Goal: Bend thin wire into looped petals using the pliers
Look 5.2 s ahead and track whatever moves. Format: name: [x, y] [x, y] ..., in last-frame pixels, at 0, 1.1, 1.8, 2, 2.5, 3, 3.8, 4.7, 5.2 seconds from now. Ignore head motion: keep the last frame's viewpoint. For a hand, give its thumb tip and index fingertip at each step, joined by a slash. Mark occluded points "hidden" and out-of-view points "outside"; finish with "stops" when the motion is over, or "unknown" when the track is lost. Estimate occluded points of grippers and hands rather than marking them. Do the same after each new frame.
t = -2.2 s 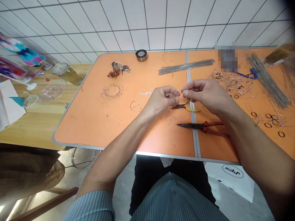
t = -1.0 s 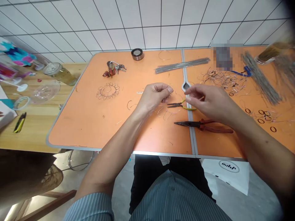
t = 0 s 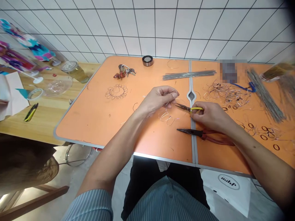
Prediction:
thin silver wire with petal loops: [169, 112] [173, 111] [174, 110] [173, 109] [174, 108] [176, 109] [172, 114] stops
yellow-handled pliers: [191, 109] [196, 102] [197, 96] [197, 93] [203, 93] [199, 95] [200, 103] [196, 104] [197, 104]
left hand: [181, 95]/[177, 96] [178, 93]/[175, 95] [182, 92]/[177, 94] [184, 92]/[177, 92] [183, 89]/[178, 90] [186, 92]/[178, 95] [183, 96]/[178, 99] [183, 101]/[177, 102] [185, 100]/[176, 103]
right hand: [193, 115]/[195, 116] [189, 104]/[194, 106] unknown

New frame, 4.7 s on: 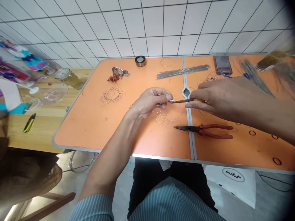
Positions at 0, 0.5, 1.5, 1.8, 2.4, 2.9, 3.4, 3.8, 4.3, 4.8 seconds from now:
thin silver wire with petal loops: [167, 114] [167, 114] [167, 114] [166, 114] [166, 114] [166, 114] [167, 111] [168, 110] [168, 108] [163, 105]
yellow-handled pliers: [189, 100] [190, 100] [189, 101] [189, 101] [189, 101] [190, 102] [190, 101] [190, 99] [191, 99] [190, 109]
left hand: [175, 98]/[170, 100] [177, 98]/[169, 101] [179, 99]/[169, 101] [179, 98]/[170, 100] [178, 99]/[169, 100] [179, 98]/[171, 100] [179, 98]/[173, 100] [180, 99]/[174, 99] [182, 95]/[172, 98] [170, 86]/[163, 90]

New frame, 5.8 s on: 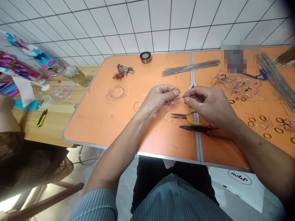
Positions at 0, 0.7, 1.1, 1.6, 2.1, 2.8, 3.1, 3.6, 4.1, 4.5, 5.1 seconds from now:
thin silver wire with petal loops: [172, 109] [174, 110] [176, 112] [177, 111] [177, 112] [176, 113] [176, 113] [177, 114] [177, 113] [176, 112] [171, 107]
left hand: [187, 91]/[177, 94] [189, 92]/[179, 95] [189, 93]/[181, 96] [189, 97]/[183, 99] [187, 105]/[183, 99] [192, 105]/[185, 99] [184, 106]/[185, 103] [187, 107]/[183, 104] [191, 96]/[187, 101] [193, 94]/[184, 100] [182, 90]/[175, 94]

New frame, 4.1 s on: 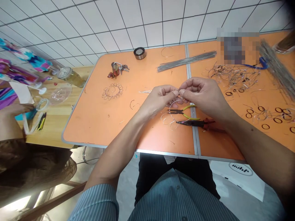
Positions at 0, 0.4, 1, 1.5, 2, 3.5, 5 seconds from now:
thin silver wire with petal loops: [172, 108] [171, 107] [166, 102] [170, 96] [173, 98] [170, 105] [170, 107]
left hand: [185, 90]/[181, 96] [187, 88]/[178, 95] [175, 85]/[169, 90] [180, 83]/[170, 89] [180, 85]/[169, 92] [183, 88]/[173, 92] [178, 82]/[175, 88]
right hand: [178, 94]/[180, 92] [178, 94]/[180, 92] [181, 96]/[177, 96] [182, 96]/[178, 99] [182, 97]/[177, 103] [178, 94]/[179, 95] [174, 96]/[179, 98]

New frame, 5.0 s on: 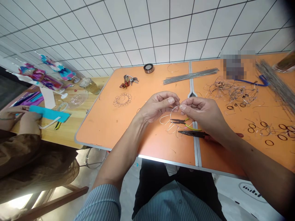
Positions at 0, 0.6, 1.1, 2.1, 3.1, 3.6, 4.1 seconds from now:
yellow-handled pliers: [185, 122] [185, 122] [185, 122] [185, 122] [187, 122] [200, 106] [195, 108]
left hand: [179, 97]/[177, 101] [180, 96]/[178, 103] [185, 97]/[184, 100] [184, 97]/[174, 100] [181, 102]/[172, 102] [178, 101]/[172, 103] [175, 100]/[172, 101]
right hand: [176, 108]/[180, 110] [177, 108]/[180, 111] [182, 104]/[184, 107] [182, 104]/[183, 109] [190, 124]/[193, 124] [197, 108]/[193, 110] [191, 111]/[195, 106]

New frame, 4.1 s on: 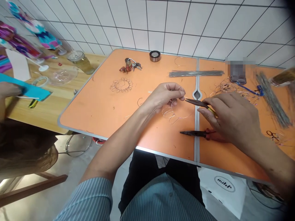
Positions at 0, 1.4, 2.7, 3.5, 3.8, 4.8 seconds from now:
yellow-handled pliers: [205, 106] [203, 102] [206, 93] [206, 97] [208, 103] [205, 103]
left hand: [187, 94]/[182, 94] [188, 94]/[184, 96] [188, 95]/[184, 95] [189, 99]/[186, 93] [188, 100]/[186, 93] [187, 103]/[186, 96]
right hand: [200, 108]/[202, 104] [199, 104]/[206, 109] [193, 98]/[196, 98] [199, 98]/[199, 101] [205, 104]/[202, 104] [202, 105]/[205, 105]

